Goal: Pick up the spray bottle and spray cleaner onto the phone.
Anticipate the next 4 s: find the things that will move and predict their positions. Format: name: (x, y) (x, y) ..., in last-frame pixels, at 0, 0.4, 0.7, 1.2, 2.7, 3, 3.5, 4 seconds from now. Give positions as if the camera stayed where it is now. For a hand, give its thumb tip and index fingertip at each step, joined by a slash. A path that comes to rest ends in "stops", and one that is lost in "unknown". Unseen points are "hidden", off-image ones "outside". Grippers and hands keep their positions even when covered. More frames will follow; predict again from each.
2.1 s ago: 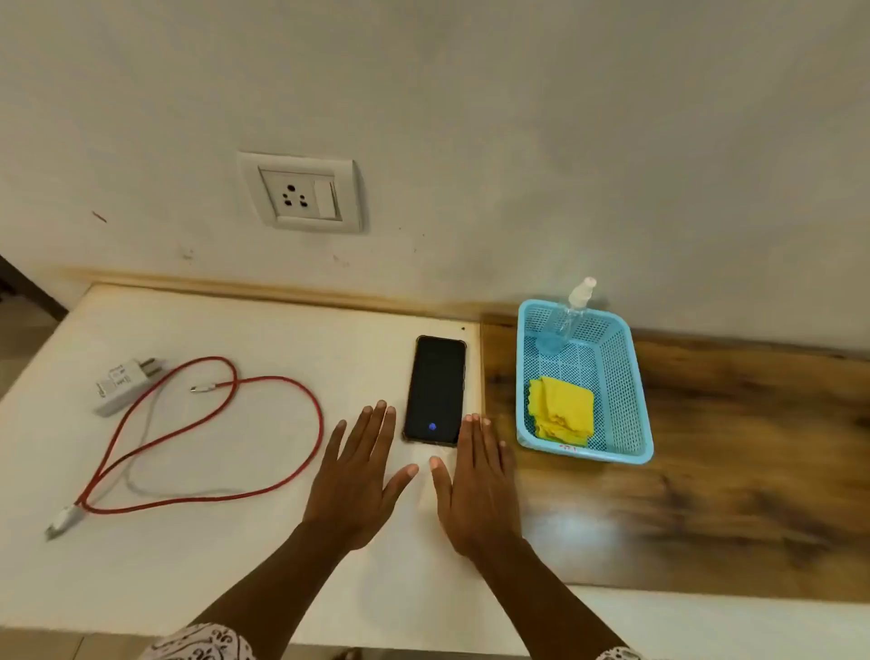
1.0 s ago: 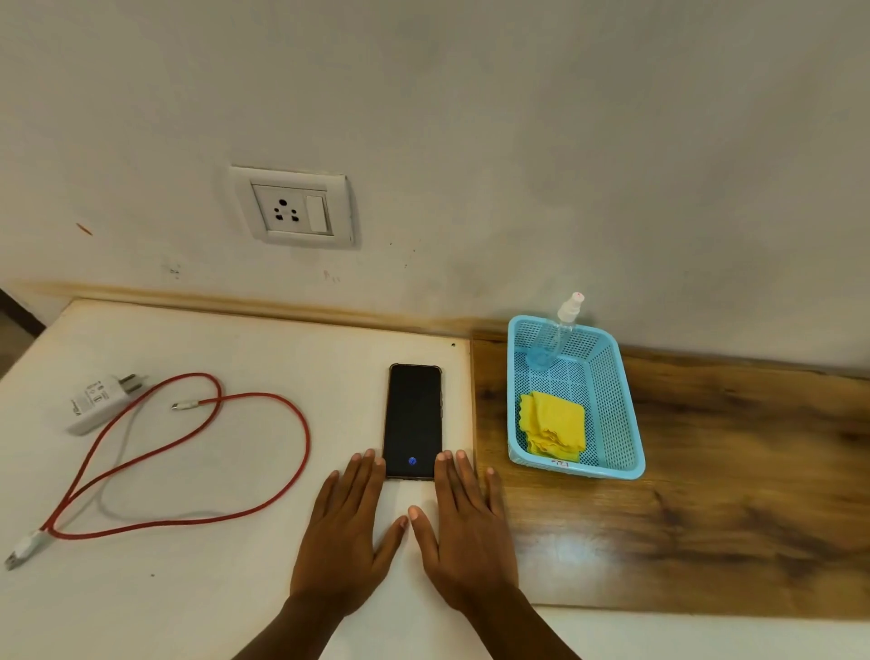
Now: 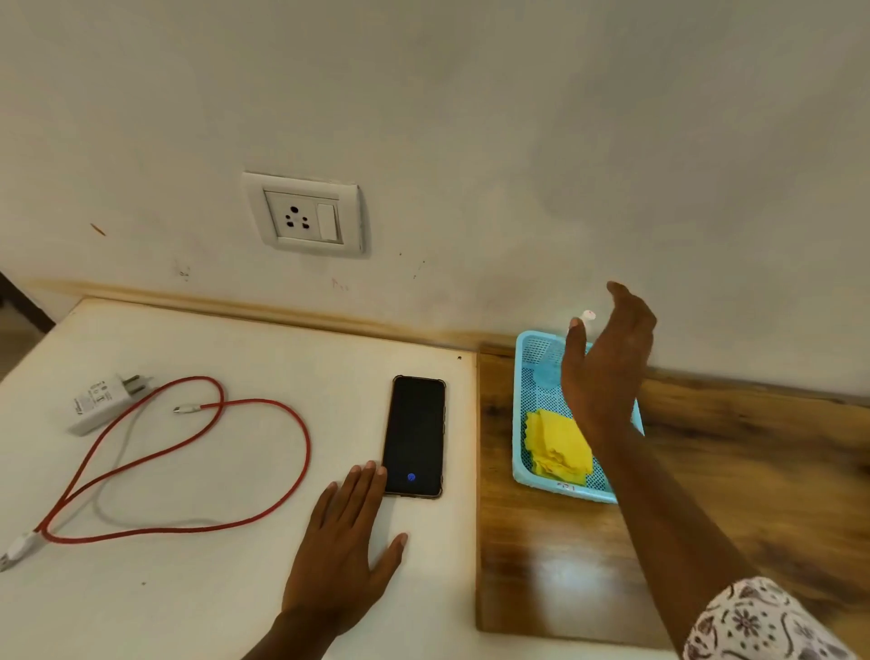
small clear spray bottle: (560, 357) (571, 348) (551, 299) (430, 398) hidden hidden hidden hidden
right hand: (574, 321)/(605, 292) (577, 330)/(599, 301) (570, 268)/(585, 221) (420, 414)/(422, 374) (457, 451)/(452, 392) (446, 430)/(442, 376) (438, 391)/(433, 337) (413, 441)/(399, 382)

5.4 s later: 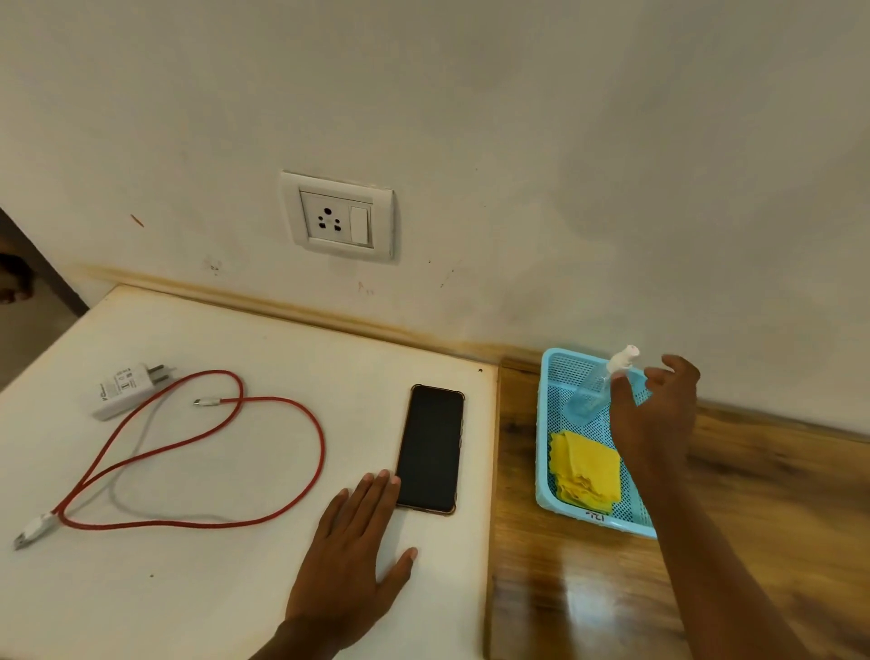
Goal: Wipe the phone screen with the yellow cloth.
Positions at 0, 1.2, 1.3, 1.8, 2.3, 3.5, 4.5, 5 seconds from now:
yellow cloth: (586, 471) (570, 487) (536, 523) outside outside outside outside (475, 607)
left hand: (418, 548)/(393, 473) (384, 541)/(361, 445) (413, 505)/(386, 385) outside/(516, 594) (427, 616)/outside outside (239, 470)/(228, 564) (438, 606)/(438, 620)
right hand: (612, 381)/(658, 364) (616, 458)/(590, 417) (596, 490)/(569, 433) (567, 535)/(558, 593) unknown

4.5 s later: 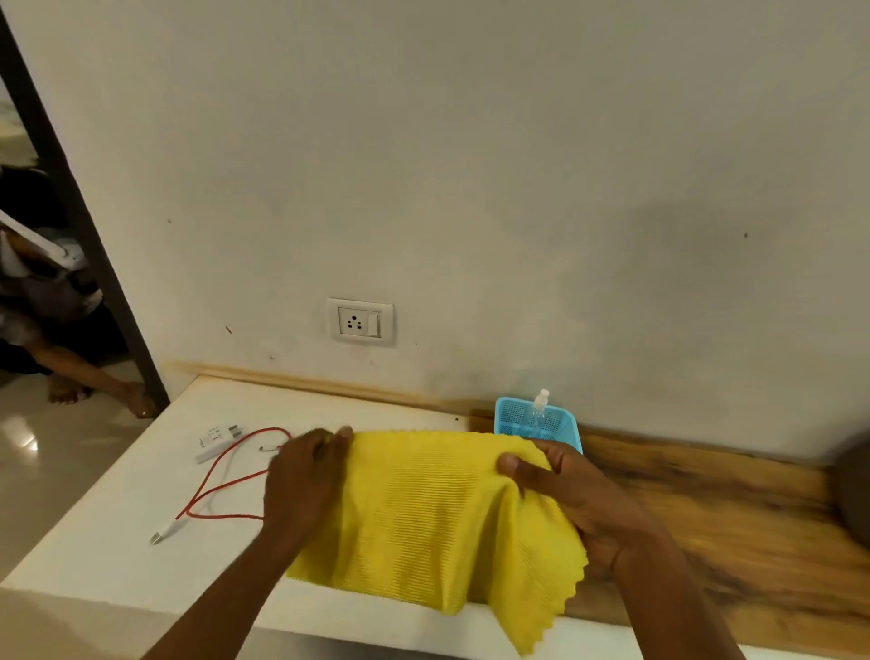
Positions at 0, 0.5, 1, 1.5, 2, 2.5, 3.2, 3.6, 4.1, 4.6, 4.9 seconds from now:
yellow cloth: (442, 517) (453, 534) (441, 531) (449, 510) (445, 549) (398, 541) (443, 520) (440, 518) (372, 528) (399, 531) (447, 532)
left hand: (342, 423)/(335, 468) (432, 540)/(433, 551) (399, 525)/(359, 483) (394, 532)/(361, 490) (393, 518)/(361, 501) (395, 518)/(372, 477) (396, 543)/(369, 492) (393, 541)/(365, 492) (395, 535)/(366, 484) (397, 538)/(376, 482) (395, 544)/(368, 492)
right hand: (502, 476)/(484, 457) (450, 473)/(481, 458) (426, 469)/(424, 450) (399, 478)/(393, 454) (379, 527)/(382, 493) (410, 553)/(395, 526) (435, 463)/(430, 435) (384, 508)/(376, 477) (390, 531)/(387, 510) (405, 526)/(406, 508) (430, 467)/(430, 446)

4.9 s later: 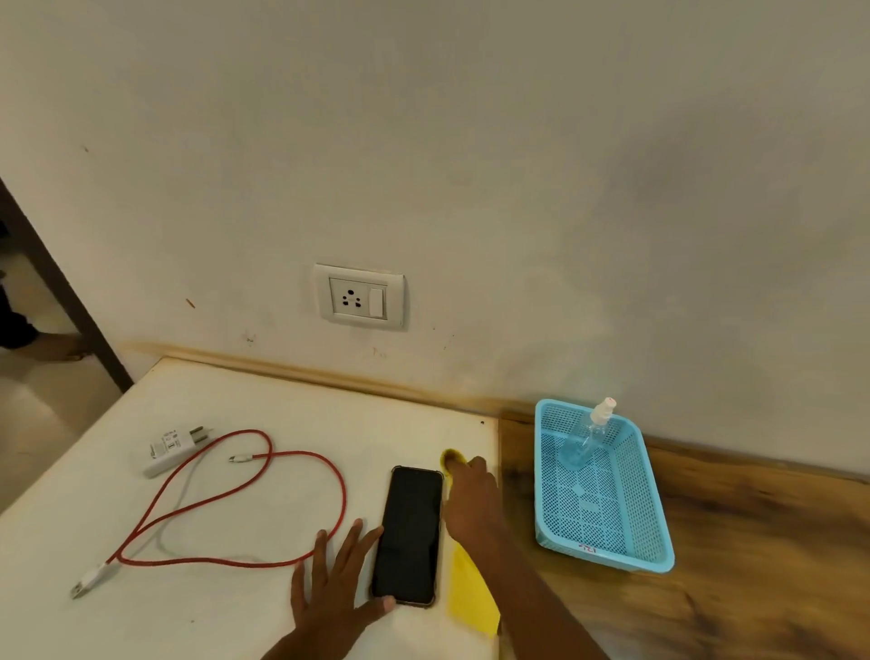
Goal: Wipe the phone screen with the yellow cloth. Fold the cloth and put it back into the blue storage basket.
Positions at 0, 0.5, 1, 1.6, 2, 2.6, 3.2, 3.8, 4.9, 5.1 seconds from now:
yellow cloth: (470, 585) (380, 523) (385, 582) (458, 594) (470, 582) (499, 653) outside outside hidden hidden
left hand: (401, 596)/(368, 519) (397, 595)/(360, 519) (408, 595)/(380, 510) (401, 590)/(364, 517) (396, 589)/(360, 518) (401, 600)/(363, 517) (374, 604)/(369, 561) outside/(491, 633) unknown
right hand: (449, 494)/(448, 463) (406, 546)/(398, 511) (397, 594)/(399, 559) (444, 494)/(450, 460) (400, 552)/(396, 513) (410, 602)/(411, 559) (496, 617)/(488, 575) (572, 625)/(545, 608) unknown

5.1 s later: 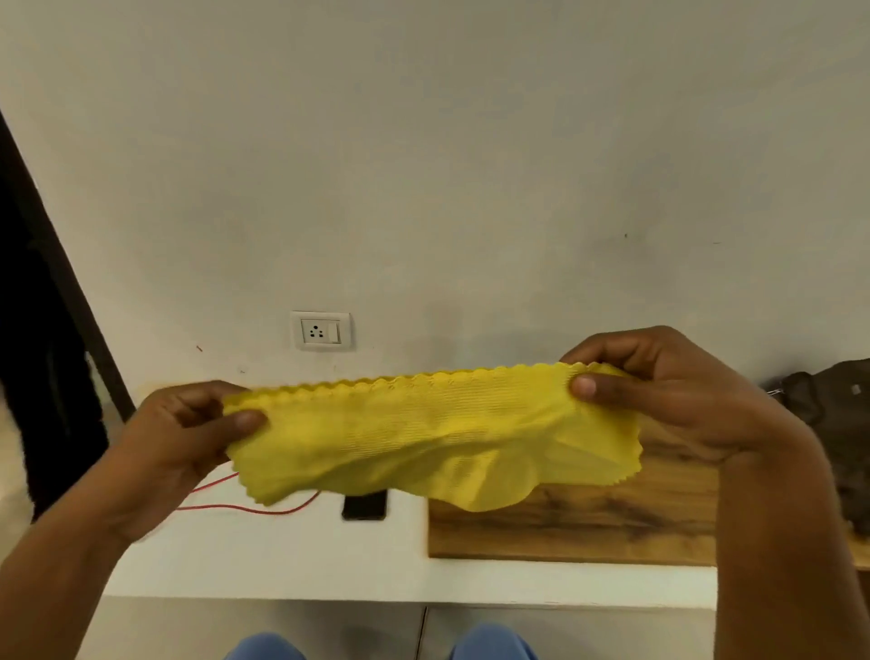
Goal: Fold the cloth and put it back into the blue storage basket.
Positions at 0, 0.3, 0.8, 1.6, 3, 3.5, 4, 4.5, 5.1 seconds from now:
yellow cloth: (435, 435) (412, 460) (408, 474) (417, 475) (379, 412) (409, 373) (396, 403) (399, 421) (423, 408)
left hand: (270, 412)/(271, 416) (296, 412)/(297, 412) (418, 382)/(426, 381) (464, 401)/(436, 380) (326, 332)/(340, 344) (348, 376)/(356, 357) (319, 364)/(355, 368) (360, 385)/(361, 317) (391, 407)/(406, 404)
right hand: (567, 383)/(546, 380) (505, 409)/(503, 406) (419, 371)/(407, 371) (447, 361)/(430, 367) (426, 408)/(410, 387) (464, 382)/(443, 366) (483, 371)/(443, 380) (454, 439)/(411, 399) (437, 414)/(413, 360)

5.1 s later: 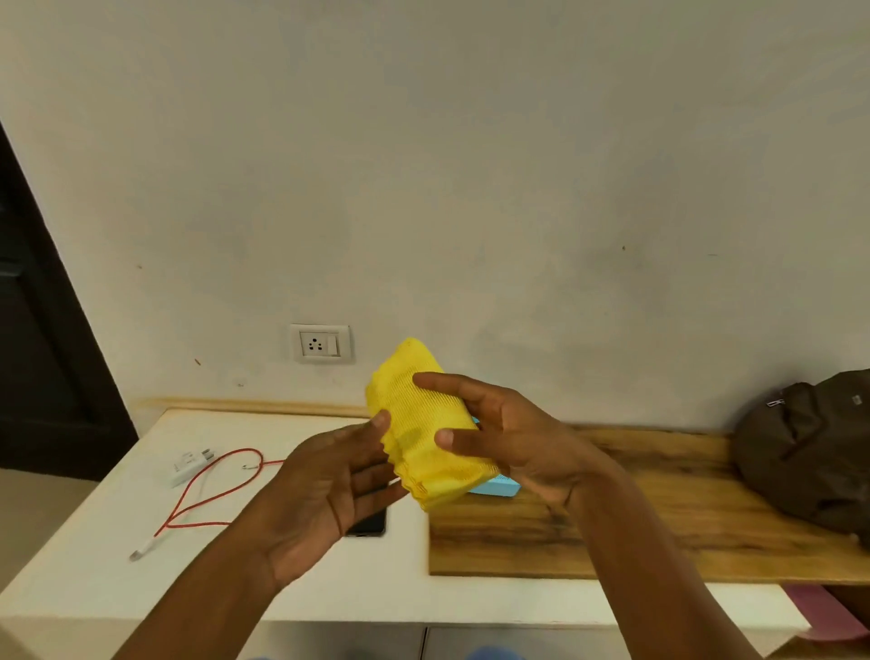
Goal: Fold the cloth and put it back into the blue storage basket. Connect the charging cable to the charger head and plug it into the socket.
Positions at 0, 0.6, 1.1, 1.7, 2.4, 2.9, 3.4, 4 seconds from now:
yellow cloth: (424, 425) (415, 402) (422, 425) (414, 479) (477, 437) (476, 461) (487, 462) (483, 459)
left hand: (392, 424)/(407, 420) (387, 407)/(393, 375) (374, 400)/(404, 386) (406, 479)/(401, 462) (372, 517)/(361, 522) (344, 526)/(330, 530) (341, 533)/(328, 540) (264, 486)/(223, 474)
right hand: (438, 431)/(414, 376) (445, 401)/(430, 376) (459, 368)/(439, 389) (422, 463)/(435, 445) (488, 450)/(487, 428) (490, 472)/(489, 452) (504, 470)/(501, 452) (505, 447)/(510, 422)

